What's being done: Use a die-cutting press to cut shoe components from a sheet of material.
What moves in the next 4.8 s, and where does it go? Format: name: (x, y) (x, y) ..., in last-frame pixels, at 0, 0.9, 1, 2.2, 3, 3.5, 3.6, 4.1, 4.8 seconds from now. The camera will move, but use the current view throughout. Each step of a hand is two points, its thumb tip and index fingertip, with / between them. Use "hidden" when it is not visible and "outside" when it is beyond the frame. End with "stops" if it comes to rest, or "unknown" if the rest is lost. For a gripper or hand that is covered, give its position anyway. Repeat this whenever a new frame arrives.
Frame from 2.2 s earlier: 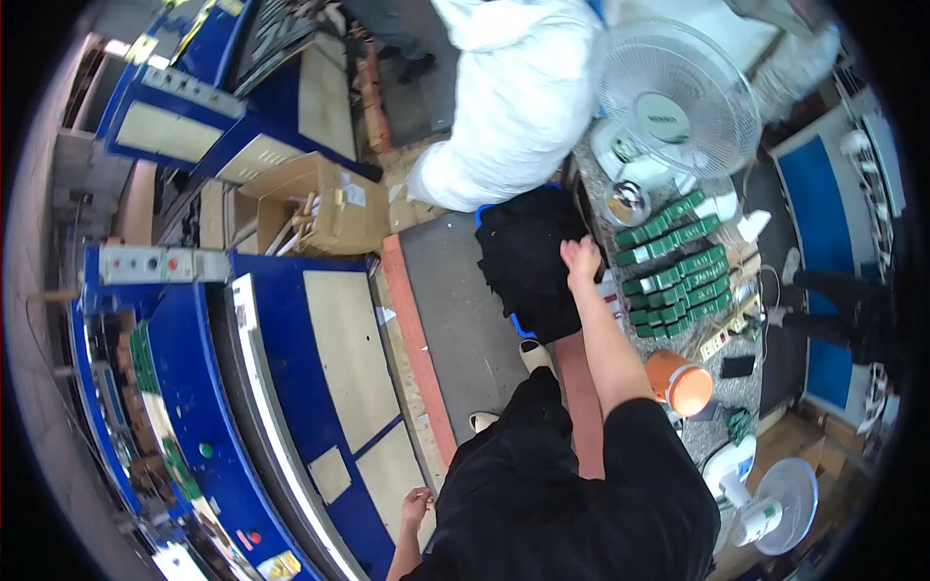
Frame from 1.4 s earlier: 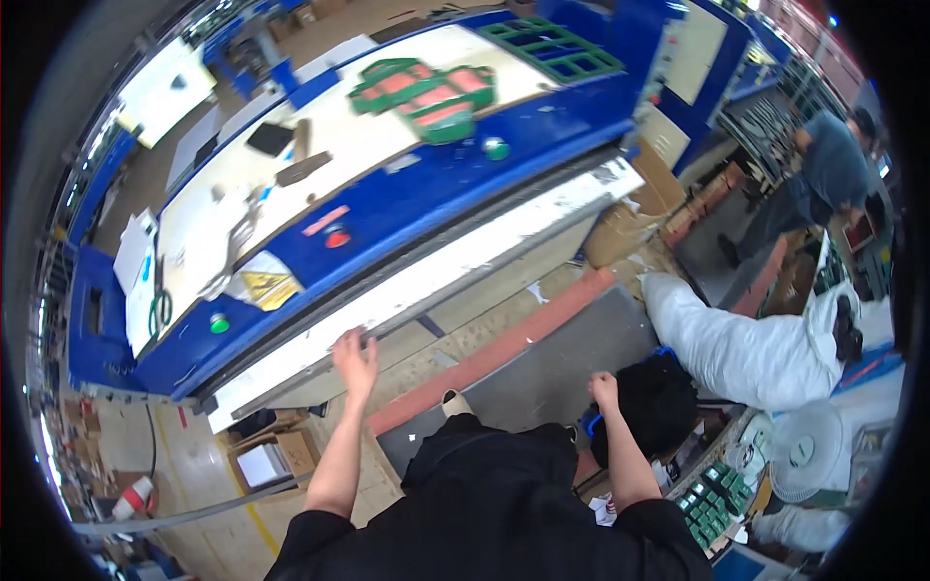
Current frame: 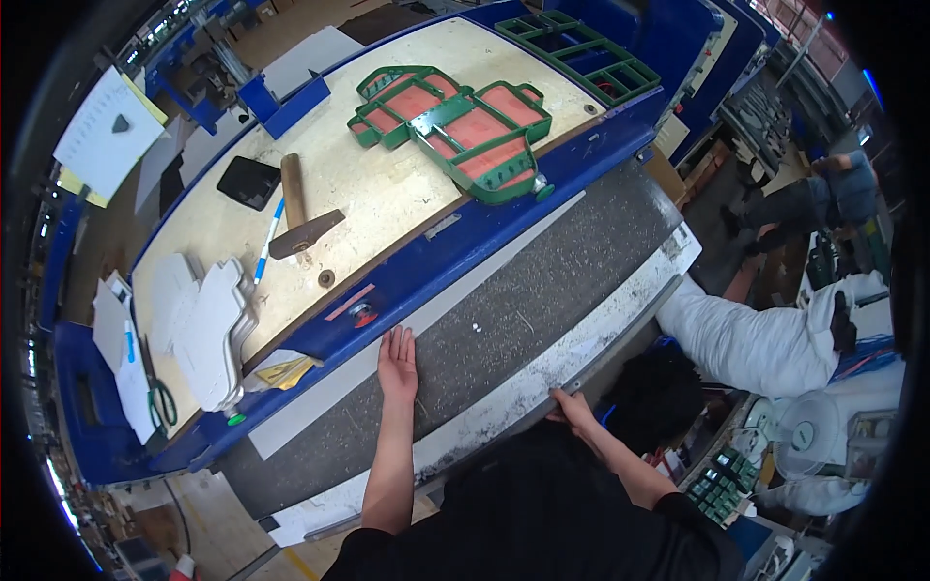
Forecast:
green cutting die with red foam pads: (450, 123) (450, 123) (450, 123) (450, 123) (475, 97) (235, 362) (202, 457) (305, 498) (282, 471)
long light grey sheet: (421, 309) (416, 324) (414, 325) (394, 378) (359, 410) (340, 405) (341, 402) (307, 408) (311, 445)
sliding press table with worn white front edge: (509, 370) (468, 409) stops
left hand: (385, 338)/(392, 329) (398, 343)/(401, 343) (398, 346)/(400, 346) (282, 479)/(270, 482) (308, 520)/(307, 517) (281, 476)/(263, 476) (281, 468)/(267, 470) (275, 467)/(270, 468) (287, 503)/(274, 499)
right hand: (552, 390)/(551, 393) (504, 272)/(493, 279) (498, 271)/(489, 277) (533, 352)/(541, 365) (451, 92)/(460, 67) (278, 407)/(226, 285) (260, 511)/(189, 413) (328, 509)/(291, 470) (312, 477)/(276, 457)

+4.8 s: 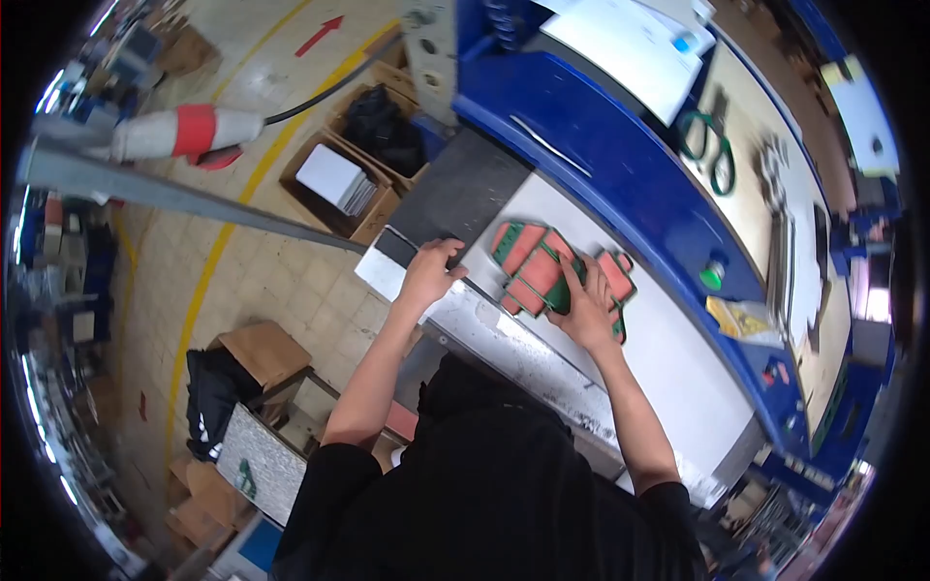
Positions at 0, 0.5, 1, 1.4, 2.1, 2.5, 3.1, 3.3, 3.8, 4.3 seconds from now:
green cutting die with red foam pads: (562, 280) (588, 292) (588, 292) (588, 292) (579, 287) stops
long light grey sheet: (639, 331) (642, 352) (648, 350) (655, 351) (648, 323) stops
left hand: (463, 268)/(459, 246) (461, 256)/(446, 248) (461, 257)/(445, 252) (480, 264)/(467, 248) (503, 272)/(505, 228) stops
right hand: (556, 315)/(570, 262) (638, 426)/(631, 427) (647, 425)/(642, 424) (657, 416)/(651, 420) (601, 350)/(633, 323) stops

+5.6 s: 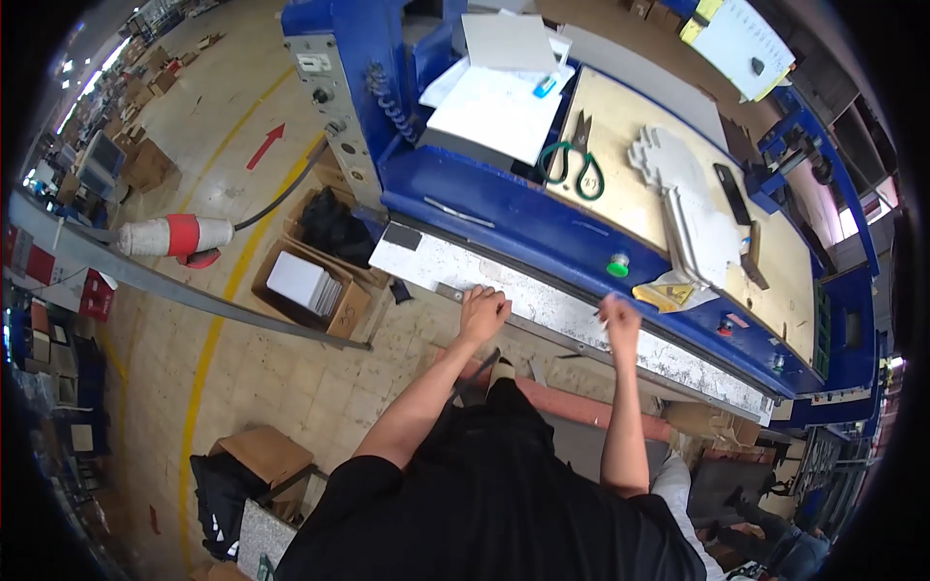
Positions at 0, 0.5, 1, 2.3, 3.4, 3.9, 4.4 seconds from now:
green cutting die with red foam pads: hidden hidden hidden (541, 275) (653, 370) (640, 353) (637, 346)
sliding press table with worn white front edge: (574, 312) (586, 315) (585, 319) (559, 439) stops
left hand: (508, 304)/(500, 307) (516, 309)/(506, 305) (515, 308)/(504, 305) (456, 296)/(442, 249) (570, 398)/(559, 335) (566, 386)/(549, 326) (568, 388)/(552, 328)
right hand: (602, 301)/(599, 309) (567, 352)/(582, 331) (570, 345)/(579, 334) (524, 372)/(542, 304) (650, 404)/(666, 381) (651, 380)/(660, 357) (653, 381)/(660, 359)

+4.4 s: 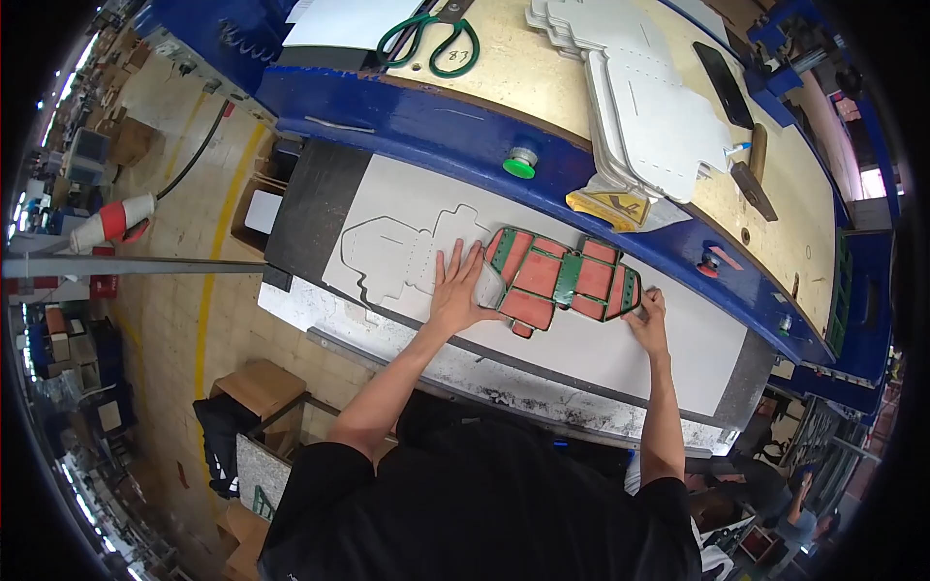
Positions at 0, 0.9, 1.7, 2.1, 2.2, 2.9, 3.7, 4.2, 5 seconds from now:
green cutting die with red foam pads: (567, 279) (579, 260) (574, 254) (574, 254) (574, 254) (574, 254) (574, 254) (574, 286) (669, 393)
sliding press table with worn white front edge: (509, 375) (509, 375) (532, 340) (547, 280) (548, 274) (578, 260) (550, 297) (512, 388) (512, 388)
right hand: (621, 318)/(632, 292) (627, 284)/(645, 262) (729, 352)/(725, 344) (809, 317)/(799, 326) (805, 335)/(799, 331) (617, 344)/(638, 335) (599, 381)/(616, 369) (495, 280)/(526, 235) (719, 432)/(706, 424)

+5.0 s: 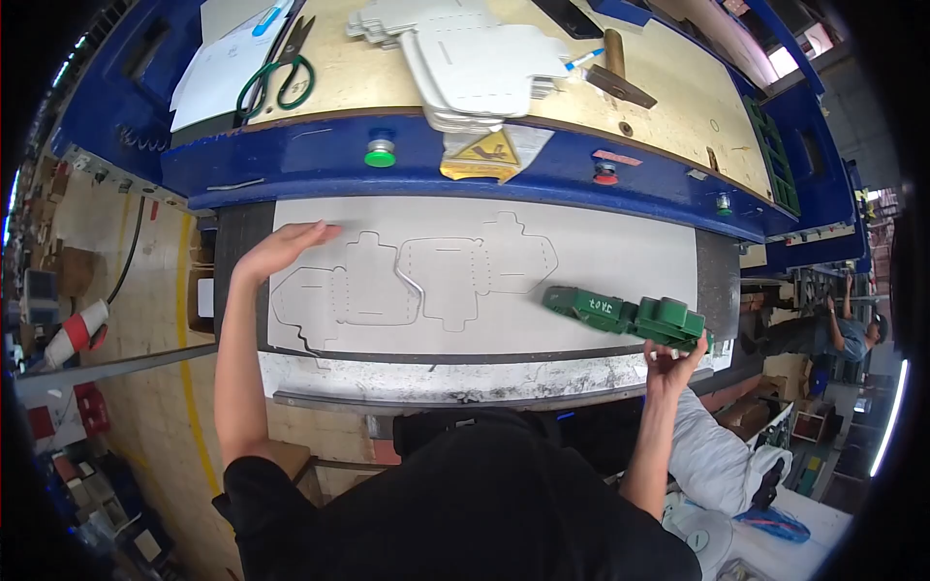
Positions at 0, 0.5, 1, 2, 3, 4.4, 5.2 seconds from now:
green cutting die with red foam pads: (628, 315) (614, 296) (604, 297) (597, 294) (601, 305) stops
sliding press table with worn white front edge: (480, 376) (480, 376) (480, 376) (480, 376) (514, 346) (559, 375) (546, 439)
left hand: (334, 228)/(346, 233) (539, 330)/(529, 273) (546, 328)/(532, 284) (545, 328)/(531, 289) (512, 367)/(503, 353) (533, 389)/(512, 377) (498, 374)/(491, 369)
right hand: (699, 332)/(683, 331) (642, 317)/(631, 341) (632, 327)/(650, 293) (635, 326)/(652, 294) (684, 321)/(696, 306) (625, 380)/(633, 374) (582, 416)/(584, 401)

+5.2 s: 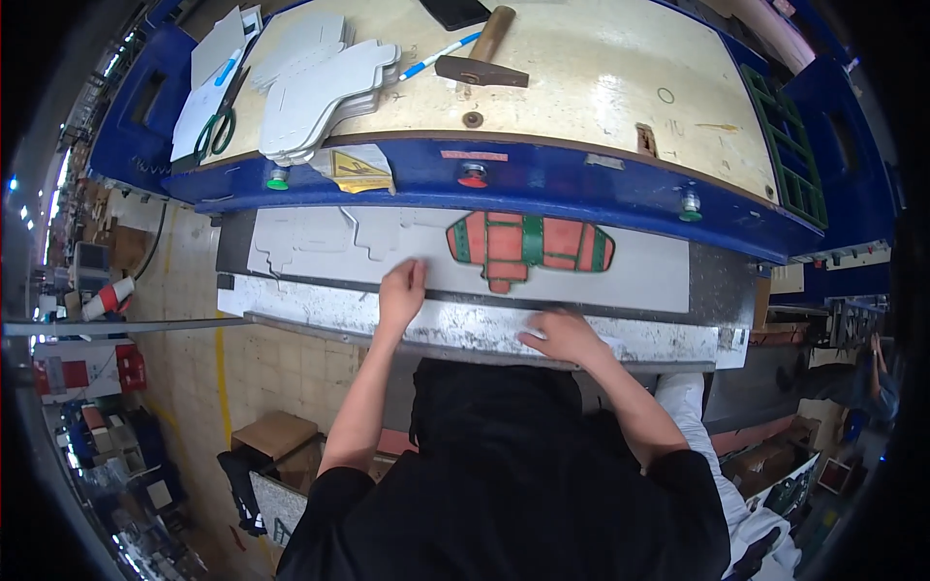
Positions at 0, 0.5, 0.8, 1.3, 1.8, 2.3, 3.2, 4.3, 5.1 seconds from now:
green cutting die with red foam pads: (532, 241) (538, 274) (535, 269) (654, 304) (659, 240) (637, 207) (630, 189) stops
left hand: (428, 272)/(426, 274) (446, 261)/(440, 232) (453, 258)/(444, 229) (442, 253)/(438, 228) (507, 200)/(497, 193) (558, 237)/(553, 184) (612, 251)/(595, 212) (600, 253)/(588, 217) (604, 252)/(591, 216)
right hand: (524, 334)/(531, 321) (487, 308)/(480, 253) (519, 307)/(504, 239) (644, 336)/(707, 283) (720, 205)/(706, 241) (653, 235)/(656, 263) (652, 200)/(655, 207) (663, 240)/(667, 239) (666, 240)/(668, 239)

